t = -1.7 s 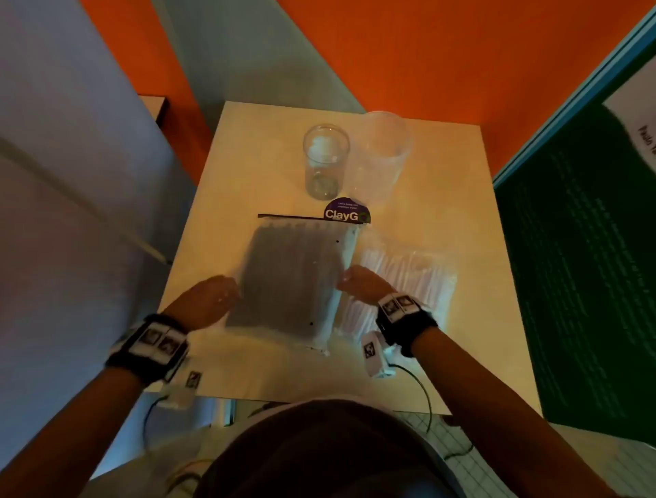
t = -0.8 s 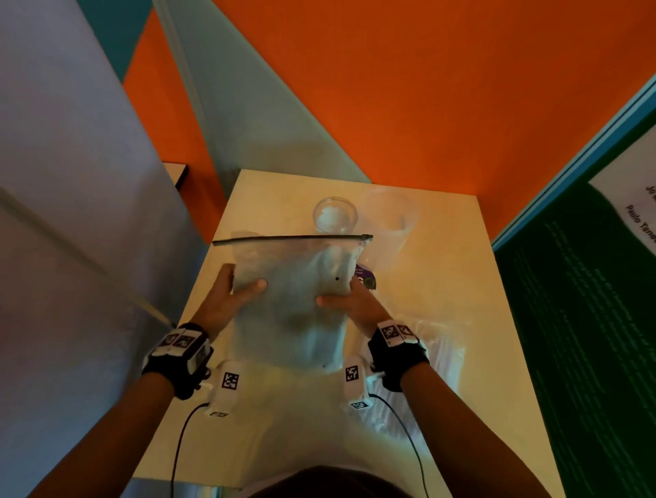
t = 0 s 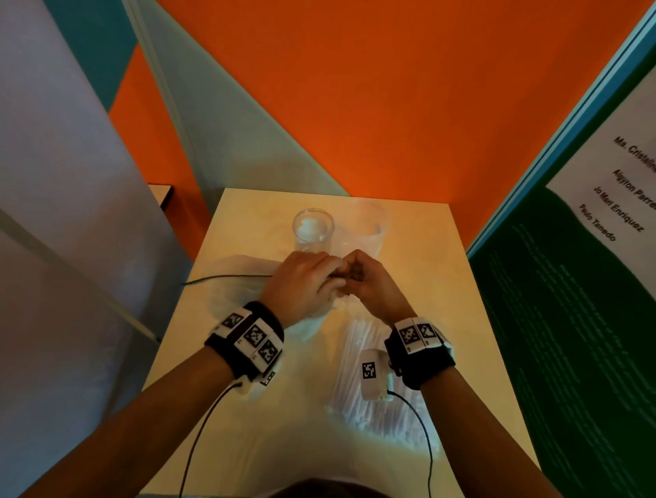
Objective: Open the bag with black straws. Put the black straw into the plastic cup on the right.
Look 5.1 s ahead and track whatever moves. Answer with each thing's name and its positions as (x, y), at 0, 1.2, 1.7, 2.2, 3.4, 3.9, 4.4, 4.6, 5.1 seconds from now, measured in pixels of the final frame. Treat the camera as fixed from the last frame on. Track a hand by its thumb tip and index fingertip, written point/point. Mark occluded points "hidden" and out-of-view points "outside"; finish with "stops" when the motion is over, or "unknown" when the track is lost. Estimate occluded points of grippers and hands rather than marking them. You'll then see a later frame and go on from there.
translucent zip bag of black straws: (261, 293) (319, 338) (302, 329) (276, 307) (314, 320) (286, 331) (271, 342) (274, 340) (279, 332)
pack of clear straws: (379, 382) (379, 382) (379, 382) (380, 373) (287, 402) stops
wide frosted plastic cup: (361, 226) (361, 226) (361, 226) (361, 226) (393, 270) (417, 308) stops
left hand: (342, 282)/(341, 271) (305, 321)/(308, 291) (285, 282)/(282, 267) (245, 293)/(249, 245) (304, 328)/(328, 280) (319, 361)/(337, 306) (314, 346)/(319, 318) (321, 338)/(324, 327) (354, 353)/(357, 302)
right hand: (336, 283)/(340, 273) (371, 266)/(372, 272) (353, 319)/(355, 304) (376, 365)/(403, 334) (402, 295)/(404, 293) (324, 353)/(323, 337) (321, 349)/(325, 327) (323, 351)/(324, 327) (362, 335)/(373, 343)

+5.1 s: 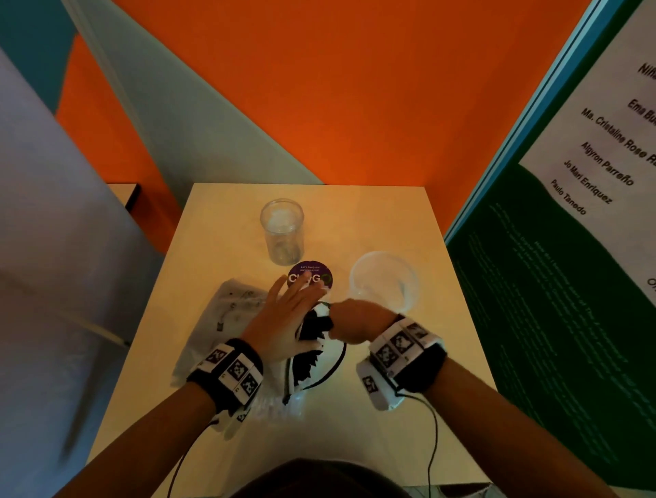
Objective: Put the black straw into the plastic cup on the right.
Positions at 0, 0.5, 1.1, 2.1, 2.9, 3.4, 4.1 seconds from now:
translucent zip bag of black straws: (241, 329) (250, 330) (250, 330) (254, 336) (243, 333) (244, 327) (253, 323)
bunch of black straws: (320, 323) (354, 272) (422, 271) (379, 289) stops
bunch of black straws: hidden hidden hidden hidden hidden (329, 318) (361, 262)
left hand: (323, 345)/(325, 292) (349, 287)/(355, 280) (356, 312)/(356, 306) (286, 322)/(308, 305) (285, 319)/(304, 300) (330, 335)/(328, 310) (364, 277)/(362, 270)
right hand: (329, 326)/(341, 334) (333, 270)/(337, 259) (420, 237)/(430, 221) (310, 342)/(309, 343) (296, 334)/(300, 315) (339, 319)/(351, 316) (353, 244)/(361, 234)

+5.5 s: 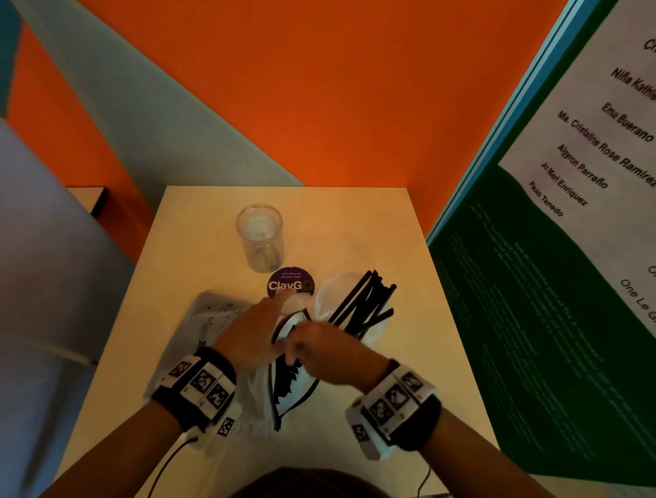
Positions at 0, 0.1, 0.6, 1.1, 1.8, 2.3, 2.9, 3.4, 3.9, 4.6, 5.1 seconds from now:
bunch of black straws: (359, 303) (359, 303) (359, 303) (359, 303) (359, 303) (359, 303) (359, 303) (343, 302) (325, 313) (334, 316) (349, 306)
bunch of black straws: hidden hidden hidden hidden (327, 306) (367, 269) hidden hidden hidden hidden hidden
left hand: (293, 340)/(295, 287) (279, 333)/(284, 288) (281, 324)/(290, 288) (279, 323)/(287, 292) (331, 323)/(333, 305) (364, 310)/(355, 284) (341, 335)/(328, 309) (342, 333)/(325, 320) (338, 328)/(333, 293) (327, 325)/(333, 291) (340, 331)/(330, 288)
right hand: (300, 348)/(291, 359) (292, 376)/(295, 380) (275, 350)/(271, 328) (279, 351)/(280, 341) (336, 302)/(338, 292) (378, 232)/(387, 216) (385, 278)/(394, 267) (319, 281)/(323, 267) (320, 283)/(313, 294) (316, 333)/(315, 301) (344, 276)/(343, 270)

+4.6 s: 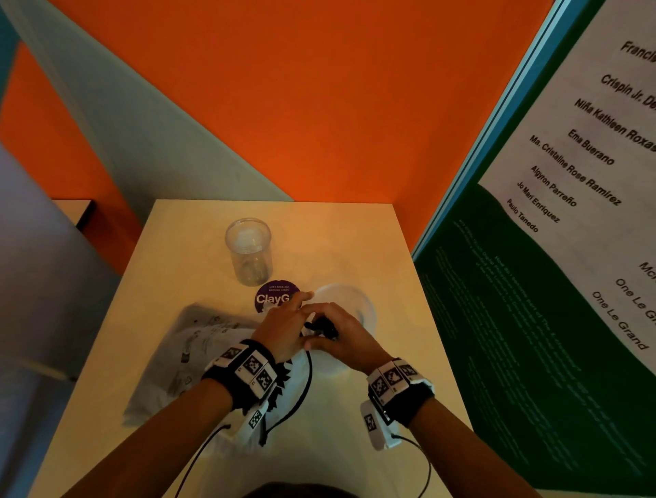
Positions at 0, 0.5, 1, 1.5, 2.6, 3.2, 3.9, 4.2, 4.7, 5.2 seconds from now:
bunch of black straws: (322, 327) (336, 317) (344, 312) (339, 314) (339, 314) (339, 314) (339, 314) (339, 314) (315, 306) (334, 310)
bunch of black straws: hidden hidden hidden hidden hidden (311, 311) (359, 272) (363, 309) hidden hidden
left hand: (315, 338)/(321, 303) (328, 343)/(318, 300) (325, 347)/(312, 286) (274, 336)/(278, 302) (279, 339)/(283, 313) (313, 326)/(318, 316) (326, 319)/(317, 293) (313, 347)/(320, 340) (305, 348)/(322, 335) (307, 350)/(322, 337)
right hand: (304, 344)/(304, 313) (332, 288)/(331, 283) (344, 280)/(355, 261) (271, 375)/(274, 383) (278, 363)/(278, 362) (309, 276)/(312, 259) (386, 225)/(386, 221) (361, 270)/(355, 264) (293, 309)/(301, 284) (342, 272)/(335, 267)

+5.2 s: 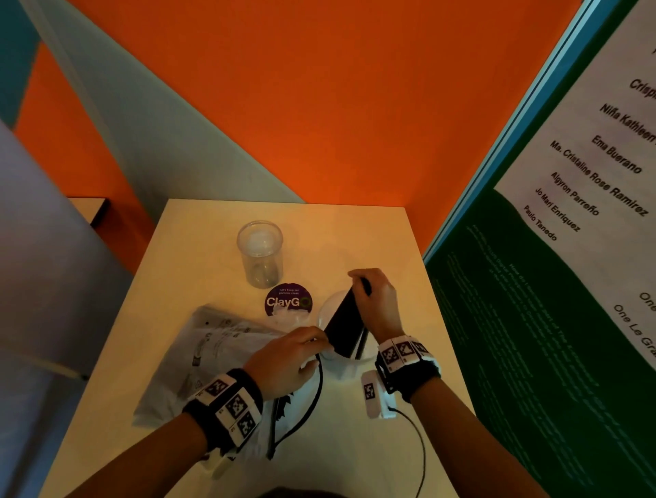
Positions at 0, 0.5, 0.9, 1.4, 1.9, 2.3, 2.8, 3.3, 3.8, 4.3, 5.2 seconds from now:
bunch of black straws: (347, 319) (360, 330) (360, 330) (360, 330) (360, 330) (360, 330) (360, 330) (360, 330) (360, 330) (350, 322) (360, 333)
bunch of black straws: hidden hidden hidden hidden hidden (308, 361) (336, 327) (350, 291) (390, 314) hidden hidden
left hand: (318, 358)/(334, 345) (300, 354)/(303, 326) (292, 344)/(294, 319) (293, 345)/(296, 320) (293, 347)/(297, 325) (313, 375)/(323, 338) (341, 333)/(342, 337) (359, 318)/(349, 290) (328, 361)/(337, 342) (328, 366)/(339, 340) (312, 357)/(322, 316)
right hand: (355, 279)/(348, 274) (347, 307)/(329, 306) (274, 369)/(273, 368) (271, 366)/(273, 361) (277, 371)/(279, 375) (328, 367)/(340, 374) (329, 263)/(325, 280) (348, 271)/(357, 257) (393, 282)/(395, 275) (328, 302)/(344, 270) (350, 288)/(355, 273)

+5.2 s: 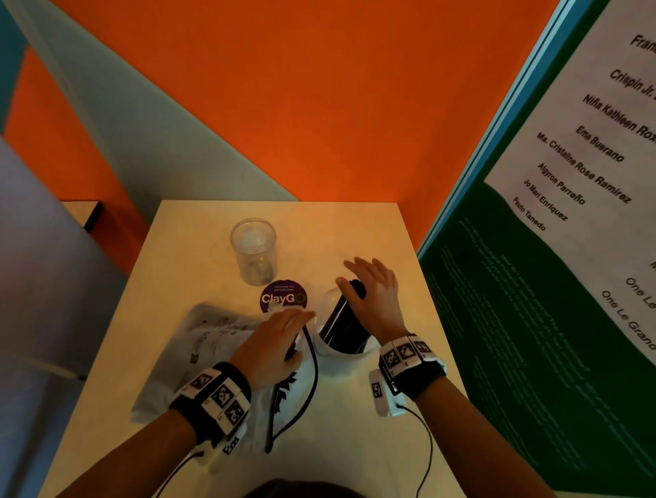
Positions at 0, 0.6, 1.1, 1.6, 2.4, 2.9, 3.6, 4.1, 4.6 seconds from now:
bunch of black straws: hidden hidden hidden (298, 347) (323, 290) (370, 296) hidden hidden hidden
left hand: (305, 350)/(315, 309) (287, 335)/(299, 305) (288, 334)/(301, 306) (288, 353)/(311, 322) (327, 310)/(326, 315) (317, 339)/(322, 328) (292, 341)/(300, 311) (283, 334)/(290, 313) (282, 333)/(289, 313)
right hand: (341, 281)/(346, 266) (264, 367)/(264, 359) (270, 364)/(270, 378) (314, 355)/(322, 356) (317, 267)/(325, 241) (377, 255)/(373, 242) (333, 325)/(315, 332) (266, 359)/(269, 348) (264, 373)/(264, 365)

